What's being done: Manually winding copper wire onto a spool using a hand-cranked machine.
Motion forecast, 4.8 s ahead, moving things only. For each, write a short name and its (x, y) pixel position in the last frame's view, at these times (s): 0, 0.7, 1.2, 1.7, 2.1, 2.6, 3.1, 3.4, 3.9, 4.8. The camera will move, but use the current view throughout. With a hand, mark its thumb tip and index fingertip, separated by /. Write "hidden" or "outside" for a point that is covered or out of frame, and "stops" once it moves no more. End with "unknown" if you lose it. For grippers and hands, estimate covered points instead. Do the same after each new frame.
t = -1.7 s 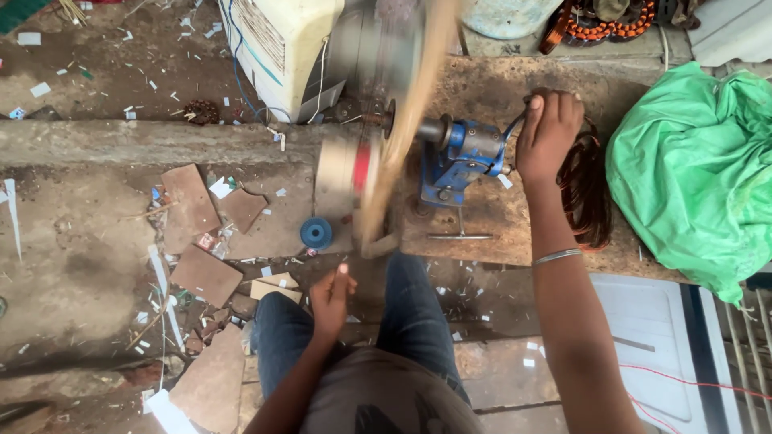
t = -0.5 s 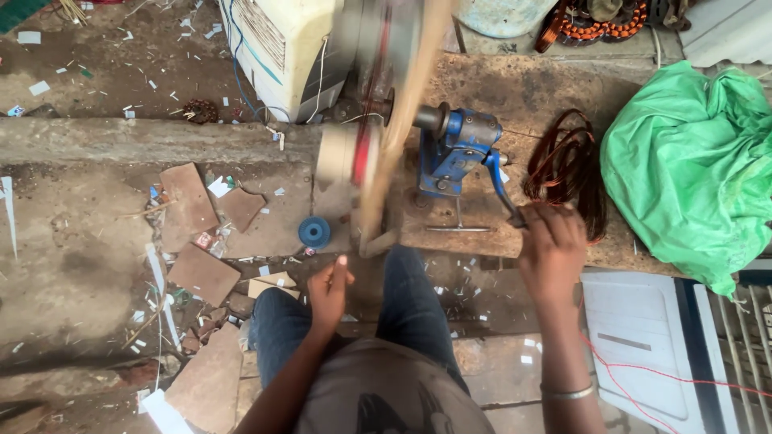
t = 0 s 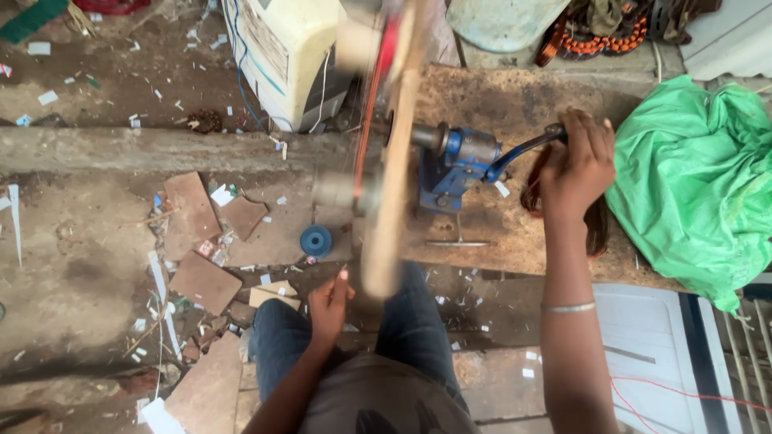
blue crank handle with black grip: (539, 140) (499, 178) (502, 230) (540, 146) (510, 137) (485, 219) (529, 187) (543, 125) (501, 180) (539, 161)
copper wire coil: (365, 127) (369, 124) (370, 125) (373, 115) (376, 120) (375, 121) (383, 117) (374, 146) (377, 112) (372, 119)
right hand: (565, 142)/(563, 115) (482, 185)/(491, 185) (525, 246)/(517, 232) (576, 150)/(569, 129) (512, 139)/(511, 126) (497, 233)/(493, 220) (569, 185)/(563, 181) (556, 130)/(561, 110) (485, 181)/(492, 169) (580, 160)/(573, 150)

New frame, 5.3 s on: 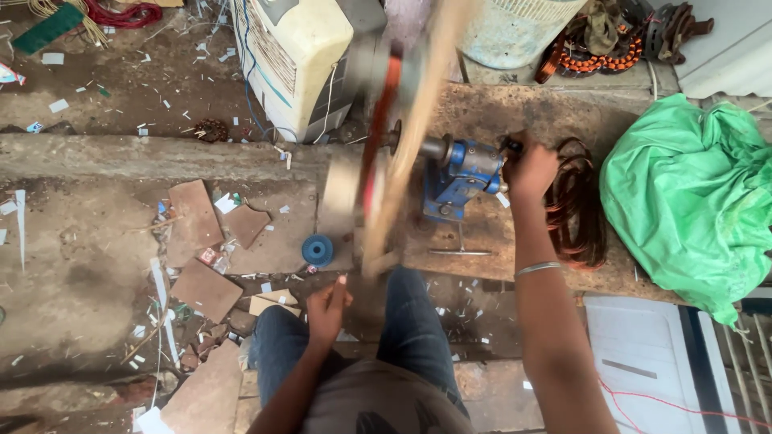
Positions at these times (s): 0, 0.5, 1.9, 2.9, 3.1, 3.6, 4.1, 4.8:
blue crank handle with black grip: (509, 148) (486, 222) (502, 185) (543, 180) (546, 137) (504, 183) (496, 243) (544, 134)
wooden winding arm with two spools: (405, 139) (405, 138) (406, 141) (423, 142) (405, 135) (407, 140) (404, 142) (397, 160)
copper wire coil: (380, 124) (382, 122) (381, 127) (384, 130) (381, 122) (381, 129) (379, 127) (374, 141)
right hand: (514, 146)/(514, 137) (491, 235)/(493, 226) (495, 183)/(501, 170) (573, 178)/(572, 174) (563, 148)/(564, 133) (491, 173)/(501, 162) (511, 255)/(510, 245) (555, 141)/(561, 132)

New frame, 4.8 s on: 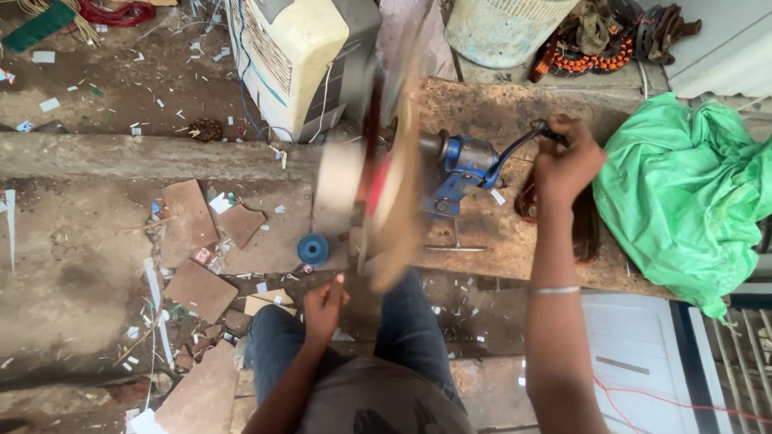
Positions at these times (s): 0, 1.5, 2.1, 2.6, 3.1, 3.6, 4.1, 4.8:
blue crank handle with black grip: (536, 130) (533, 166) (502, 166) (485, 237) (535, 183) (506, 140) (480, 219) (538, 156)
wooden winding arm with two spools: (392, 157) (394, 145) (398, 149) (395, 153) (396, 151) (413, 146) (399, 139) (397, 133)
copper wire coil: (369, 139) (369, 130) (372, 130) (371, 133) (370, 135) (376, 140) (373, 124) (375, 118)
right hand: (547, 137)/(552, 129) (560, 165)/(562, 164) (497, 168)/(501, 153) (492, 250)/(495, 238) (563, 188)/(567, 175) (513, 147)/(509, 130) (484, 234)/(483, 222) (563, 163)/(559, 142)

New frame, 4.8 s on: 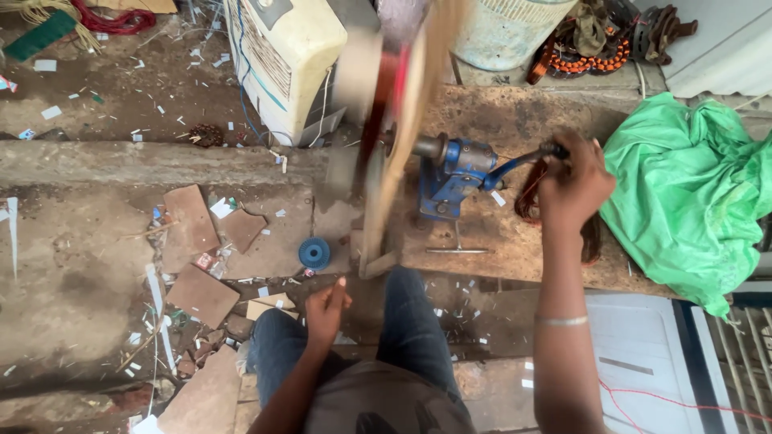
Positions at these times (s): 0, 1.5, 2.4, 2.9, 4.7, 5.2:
blue crank handle with black grip: (538, 153) (531, 164) (481, 224) (521, 188) hidden hidden
wooden winding arm with two spools: (398, 133) (398, 144) (390, 155) (398, 139) (424, 110) hidden
copper wire coil: (376, 118) (372, 129) (365, 142) (373, 125) stops
left hand: (343, 281)/(348, 300) (343, 279)/(347, 298) (341, 279)/(347, 298) (342, 281)/(347, 300) (371, 139)/(397, 82) (381, 103)/(379, 91)
right hand: (563, 160)/(559, 139) (570, 158)/(561, 145) (492, 239)/(485, 225) (564, 192)/(558, 176) (459, 116)/(462, 112) (359, 124)/(361, 44)

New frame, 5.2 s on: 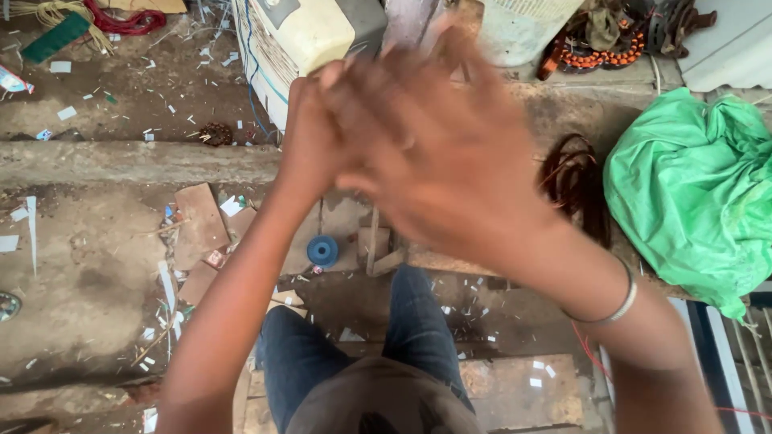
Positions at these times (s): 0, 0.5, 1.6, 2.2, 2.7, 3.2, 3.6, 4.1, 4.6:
wooden winding arm with two spools: hidden hidden (399, 150) (415, 137) (415, 137) (415, 137) (415, 137) (425, 122) (415, 121)
copper wire coil: (377, 139) (377, 139) (377, 139) (377, 139) (377, 139) (377, 139) (377, 139) (378, 136) (362, 135)
left hand: (386, 109)/(383, 97) (346, 121)/(353, 93) (351, 126)/(355, 104) (416, 212)/(405, 200) (318, 134)/(303, 98) (363, 158)/(370, 159) (359, 158)/(360, 167) (419, 108)/(397, 111) (412, 65)/(368, 89)
right hand: (362, 135)/(364, 56) (385, 113)/(383, 94) (376, 123)/(375, 91) (473, 336)/(474, 309) (464, 374)/(438, 366) (479, 134)/(479, 133) (441, 183)/(426, 183) (369, 178)/(354, 179) (365, 169)/(351, 166)

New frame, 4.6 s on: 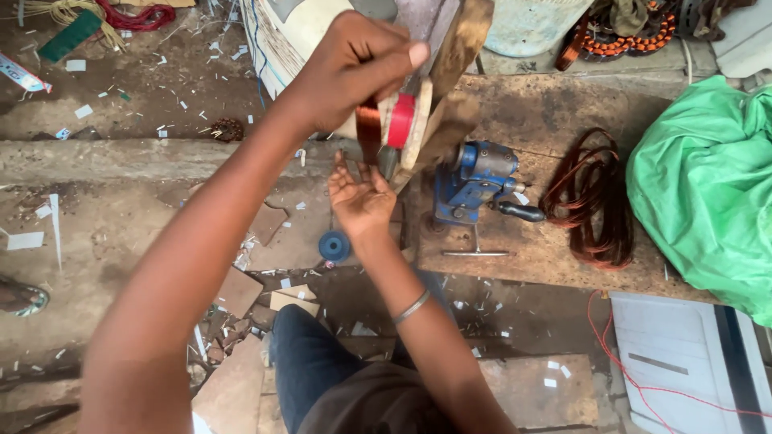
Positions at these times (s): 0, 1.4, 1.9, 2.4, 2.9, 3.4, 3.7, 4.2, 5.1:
copper wire coil: (369, 135) (374, 300) (380, 294) (390, 287) (380, 282) (376, 301) (385, 283) (380, 265) (623, 202)
left hand: (422, 59)/(375, 86) (353, 238)/(359, 273) (370, 270)/(371, 267) (381, 251)/(381, 251) (357, 251)/(374, 242) (362, 258)/(372, 252) (354, 264)/(372, 259) (333, 258)/(320, 245) (314, 188)/(295, 157)
right hand: (376, 165)/(361, 163) (380, 268)/(379, 273) (388, 283)/(390, 274) (393, 240)/(397, 246) (398, 244)/(390, 230) (391, 249)/(391, 240) (392, 252)/(385, 266) (406, 291)/(409, 294) (551, 264)/(559, 261)

